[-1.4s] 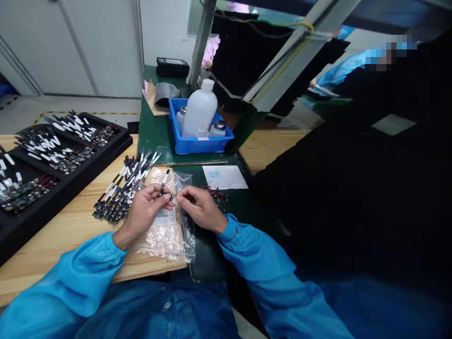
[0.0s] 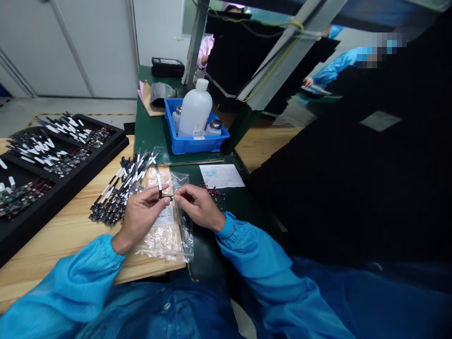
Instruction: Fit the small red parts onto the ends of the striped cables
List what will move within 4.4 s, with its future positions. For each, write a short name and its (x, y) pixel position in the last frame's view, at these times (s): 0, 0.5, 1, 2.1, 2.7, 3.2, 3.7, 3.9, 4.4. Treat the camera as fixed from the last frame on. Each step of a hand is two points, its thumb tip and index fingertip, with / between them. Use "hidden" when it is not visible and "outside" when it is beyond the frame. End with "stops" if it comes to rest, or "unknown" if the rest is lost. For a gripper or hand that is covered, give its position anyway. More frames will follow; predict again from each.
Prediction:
black and white striped cable: (160, 182) (152, 177) (150, 180) (146, 196) (91, 166) outside outside outside hidden
left hand: (171, 199)/(167, 186) (173, 198)/(170, 193) (174, 197)/(170, 190) (173, 207)/(177, 196) (107, 186)/(112, 172) outside outside outside (123, 200)/(128, 203)
right hand: (176, 196)/(177, 201) (176, 195)/(175, 193) (178, 197)/(176, 189) (180, 196)/(180, 186) (180, 194)/(180, 187) (180, 194)/(180, 191) (180, 193)/(179, 191) (184, 191)/(181, 189) (195, 182)/(194, 182)

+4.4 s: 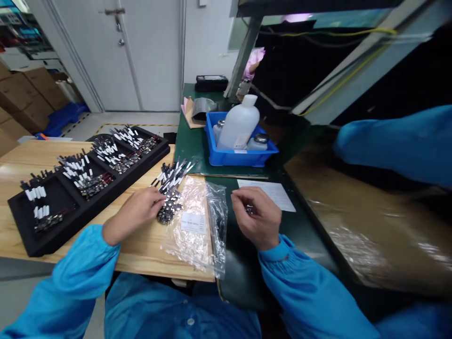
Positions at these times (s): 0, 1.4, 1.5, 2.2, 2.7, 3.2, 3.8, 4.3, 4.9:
black and white striped cable: hidden (178, 179) (180, 179) (200, 187) (203, 190) stops
left hand: (164, 201)/(167, 204) (182, 185)/(175, 181) (184, 185)/(176, 182) (203, 201)/(193, 188) (205, 210)/(208, 209) (206, 212)/(207, 211) (208, 208)/(203, 207) (205, 205)/(196, 195) (208, 208)/(203, 203)
right hand: (236, 197)/(234, 196) (253, 193)/(250, 198) (255, 191)/(252, 196) (224, 201)/(221, 200) (214, 209)/(211, 194) (212, 211)/(208, 204) (214, 210)/(212, 213) stops

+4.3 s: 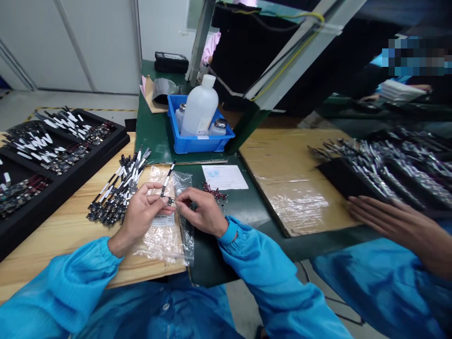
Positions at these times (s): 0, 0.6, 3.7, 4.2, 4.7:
black and white striped cable: (167, 182) (166, 183) (157, 203) hidden hidden
left hand: (170, 197)/(160, 187) (173, 199)/(168, 194) unknown
right hand: (179, 202)/(178, 207) (180, 202)/(179, 205) (167, 208)/(178, 190) (173, 201)/(178, 194) (197, 200)/(194, 200)

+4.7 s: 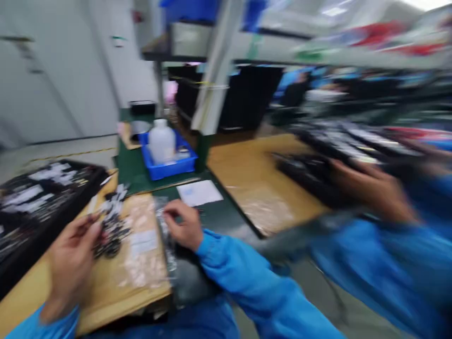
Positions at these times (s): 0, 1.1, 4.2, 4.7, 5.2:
right hand: (162, 217)/(160, 218) (161, 209)/(162, 207) (173, 197)/(172, 201) (171, 194)/(173, 198) (159, 205)/(161, 207)

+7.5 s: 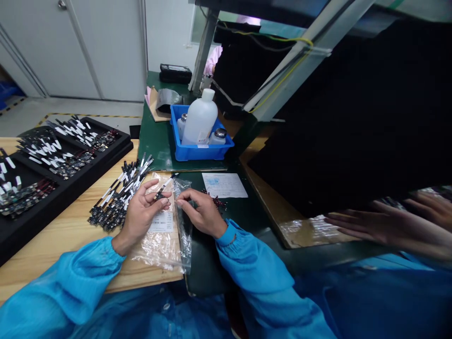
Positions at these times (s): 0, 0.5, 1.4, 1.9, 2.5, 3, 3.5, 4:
left hand: (169, 199)/(160, 184) (170, 201)/(164, 198) (170, 201)/(168, 198) (172, 203)/(170, 201) (173, 205)/(172, 203) (172, 203)/(170, 201) (174, 207)/(173, 207) (175, 206)/(171, 209)

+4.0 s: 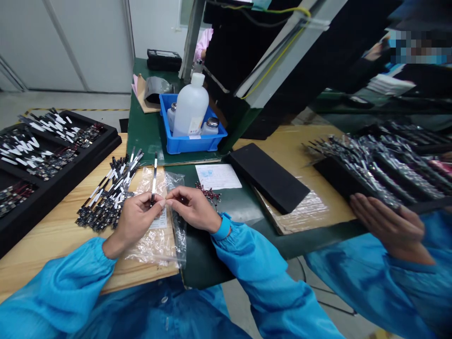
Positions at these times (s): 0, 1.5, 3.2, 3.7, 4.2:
black and white striped cable: (154, 184) (150, 182) (144, 194) stops
left hand: (166, 202)/(164, 205) (163, 199)/(160, 194) unknown
right hand: (167, 201)/(167, 202) (168, 196)/(170, 200) (167, 201)/(169, 198) (177, 194)/(179, 176) (175, 196)/(174, 183)

